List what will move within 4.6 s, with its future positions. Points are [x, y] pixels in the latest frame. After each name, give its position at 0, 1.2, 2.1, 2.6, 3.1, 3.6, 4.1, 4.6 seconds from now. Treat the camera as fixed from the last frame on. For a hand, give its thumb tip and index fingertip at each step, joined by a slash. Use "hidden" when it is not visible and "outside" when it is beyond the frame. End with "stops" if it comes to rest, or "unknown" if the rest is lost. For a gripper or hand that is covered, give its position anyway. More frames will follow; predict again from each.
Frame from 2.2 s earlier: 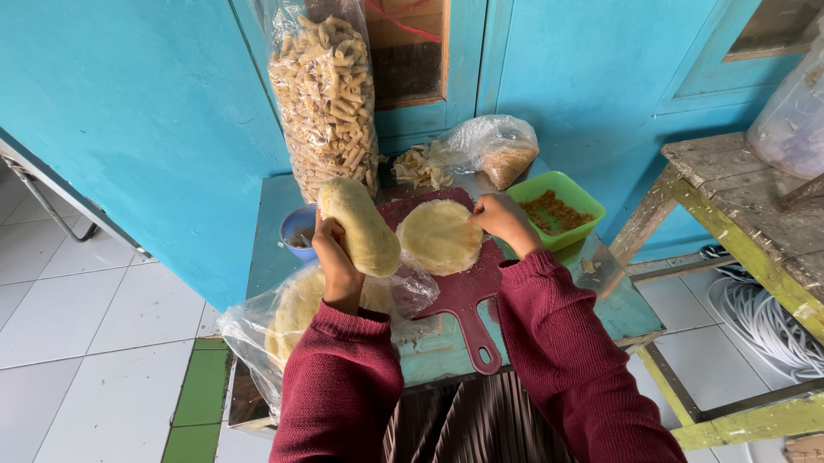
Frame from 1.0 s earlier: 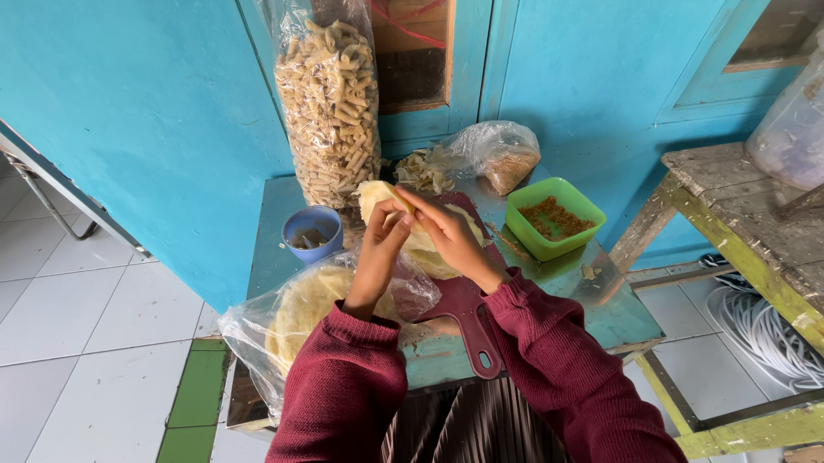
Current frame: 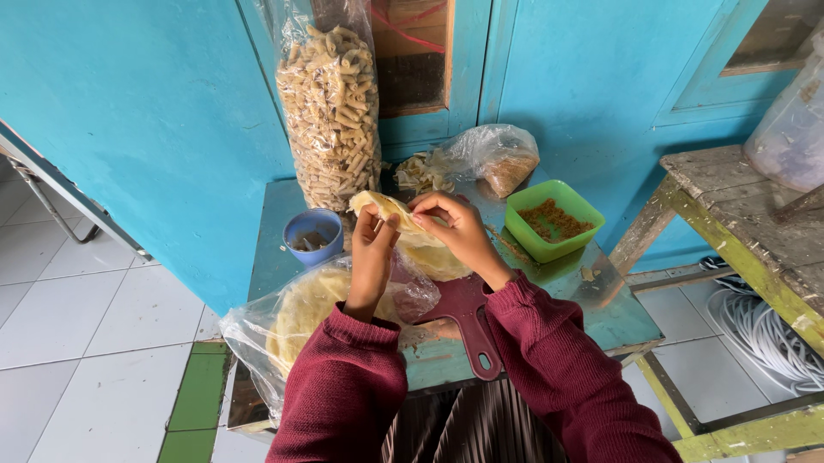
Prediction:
stack of round pastry wrappers: [390, 212] [412, 242] [370, 226] [353, 228] [357, 230] [359, 230] [373, 227] [390, 223]
thin round pastry wrapper: hidden [433, 237] [438, 214] [456, 214] [435, 245] [437, 244] [440, 242] [441, 251]
left hand: [393, 216]/[392, 209] [396, 232]/[398, 213] [338, 229]/[349, 210] [324, 223]/[337, 205] [330, 224]/[346, 204] [334, 224]/[349, 204] [351, 213]/[362, 193] [377, 220]/[378, 190]
right hand: [418, 219]/[416, 214] [423, 204]/[430, 197] [446, 198]/[444, 189] [459, 186]/[458, 175] [426, 241]/[416, 226] [427, 257]/[413, 241] [454, 198]/[447, 195] [427, 219]/[415, 208]

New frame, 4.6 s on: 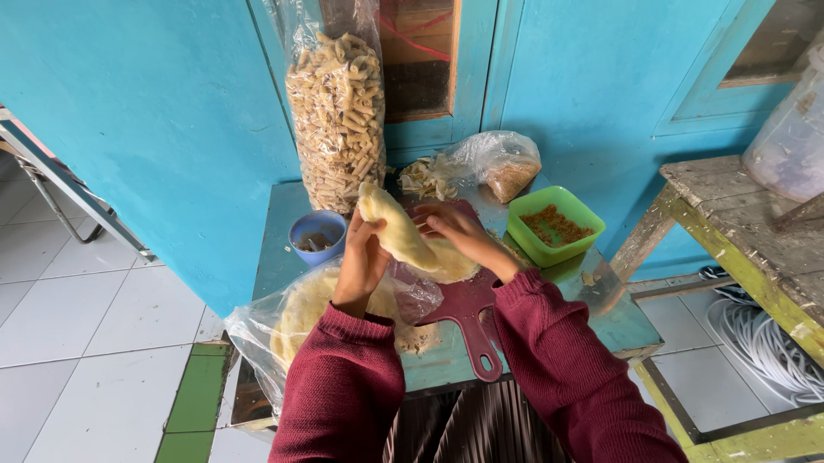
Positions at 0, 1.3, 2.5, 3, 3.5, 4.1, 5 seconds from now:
stack of round pastry wrappers: [393, 226] [404, 208] [405, 206] [407, 213] [408, 214] [412, 213] [409, 219]
left hand: [380, 223]/[382, 194] [400, 237]/[373, 188] [413, 238]/[384, 189] [412, 241]/[388, 191] [408, 238]/[387, 195] [421, 245]/[395, 189] [408, 232]/[402, 209]
right hand: [430, 224]/[418, 212] [423, 243]/[424, 219] [426, 230]/[429, 224] [430, 227]/[432, 222] [438, 219]/[439, 213] [421, 237]/[434, 226] [427, 232]/[433, 227]

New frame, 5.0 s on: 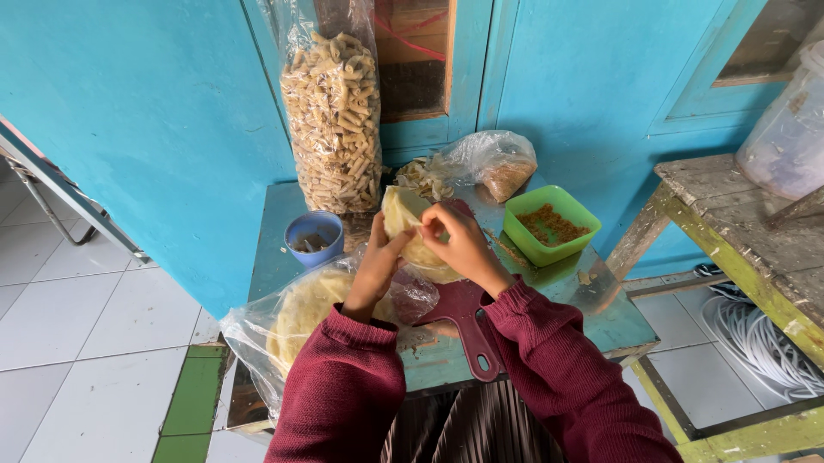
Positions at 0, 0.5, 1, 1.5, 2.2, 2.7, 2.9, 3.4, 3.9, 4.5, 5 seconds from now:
stack of round pastry wrappers: [406, 219] [404, 216] [407, 231] [412, 243] [373, 217] [343, 217] [341, 212] [339, 215] [349, 218] [352, 219] [356, 220]
thin round pastry wrapper: hidden [427, 218] [433, 228] [434, 221] [436, 213] [442, 204] [451, 201] [444, 222] [439, 246] stops
left hand: [405, 232]/[399, 209] [401, 230]/[404, 211] [393, 233]/[397, 209] [411, 233]/[405, 209] [357, 219]/[349, 197] [315, 222]/[317, 208] [313, 224]/[306, 202] [311, 219]/[304, 200] [326, 221]/[313, 203] [330, 221]/[318, 203] [334, 221]/[323, 203]
right hand: [424, 232]/[429, 227] [417, 232]/[424, 210] [441, 208]/[442, 200] [424, 217]/[425, 212] [456, 194]/[460, 191] [472, 185]/[483, 170] [486, 175]/[499, 160] [464, 183]/[461, 162] [418, 245]/[403, 219] [409, 254]/[413, 245] [459, 200]/[459, 199]

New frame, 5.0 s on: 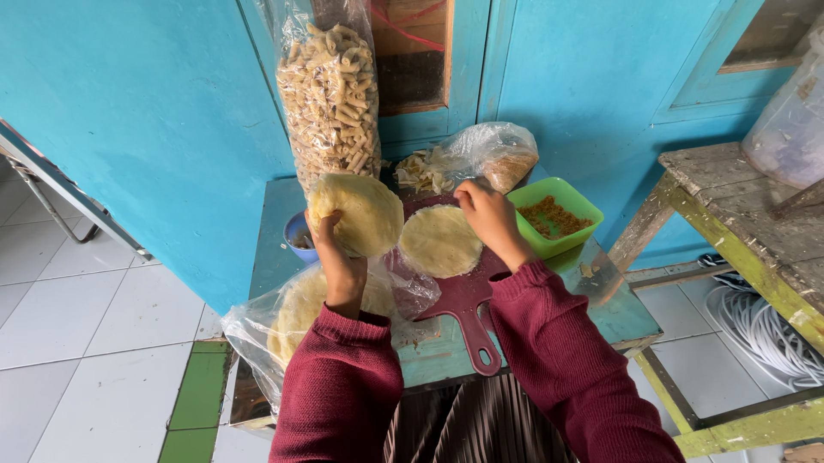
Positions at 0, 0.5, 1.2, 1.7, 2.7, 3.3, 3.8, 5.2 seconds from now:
stack of round pastry wrappers: [357, 215] [371, 216] [372, 213] [376, 216] [402, 225] [384, 221] [370, 214] [386, 208]
thin round pastry wrapper: hidden hidden hidden hidden [422, 215] [485, 199] [467, 190] [445, 248]
left hand: [334, 216]/[323, 198] [349, 214]/[337, 190] [351, 212]/[361, 199] [355, 212]/[370, 199] [406, 231]/[398, 200] [363, 218]/[364, 196] [349, 218]/[343, 198] [370, 216]/[388, 198]
right hand: [460, 193]/[460, 192] [454, 205]/[461, 202] [381, 258]/[389, 244] [402, 233]/[402, 229] [435, 199]/[433, 203] [500, 154]/[497, 159] [470, 167]/[469, 170] [402, 243]/[409, 225]

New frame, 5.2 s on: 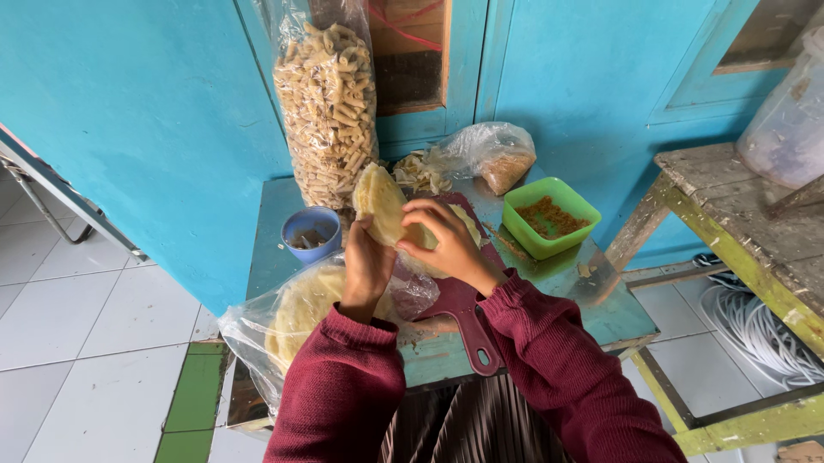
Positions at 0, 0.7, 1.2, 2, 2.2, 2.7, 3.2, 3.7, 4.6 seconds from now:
stack of round pastry wrappers: [384, 208] [386, 207] [396, 206] [393, 212] [402, 214] [380, 211] [341, 208] [349, 209] [379, 206]
thin round pastry wrapper: hidden hidden hidden [421, 210] [424, 218] [440, 206] [470, 194] [435, 242] [440, 254]
left hand: [367, 216]/[385, 198] [384, 224]/[386, 196] [400, 229]/[396, 196] [384, 223]/[382, 202] [399, 227]/[394, 201] [352, 218]/[359, 205] [319, 220]/[326, 204] [325, 219]/[334, 206] [365, 213]/[367, 190]
right hand: [399, 244]/[406, 225] [411, 234]/[411, 230] [413, 223]/[415, 218] [439, 201]/[435, 200] [430, 199]/[422, 200] [461, 181]/[456, 186] [474, 171]/[468, 170] [424, 218]/[421, 210] [432, 203]/[429, 195]

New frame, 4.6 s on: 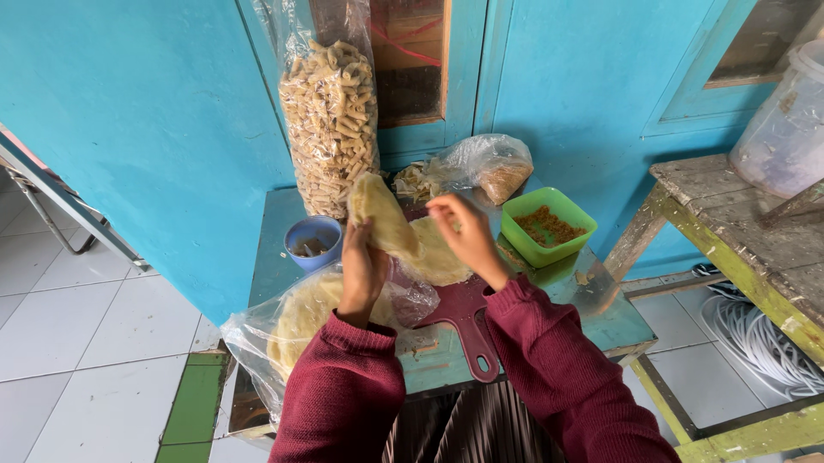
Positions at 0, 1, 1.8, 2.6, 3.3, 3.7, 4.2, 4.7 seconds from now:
stack of round pastry wrappers: [380, 216] [396, 216] [393, 219] [392, 228] [395, 227] [404, 234] [402, 232] [373, 226]
thin round pastry wrapper: hidden hidden hidden hidden [422, 223] [425, 231] [431, 224] [447, 204]
left hand: [366, 223]/[368, 200] [396, 226]/[400, 218] [406, 230]/[401, 213] [406, 232]/[404, 228] [403, 232]/[399, 217] [409, 238]/[407, 221] [391, 237]/[395, 204] [339, 227]/[354, 205]
right hand: [432, 212]/[429, 205] [414, 231]/[413, 222] [419, 226]/[418, 218] [419, 227]/[419, 219] [433, 212]/[430, 211] [426, 221]/[423, 218] [444, 203]/[434, 206] [477, 177]/[480, 175]

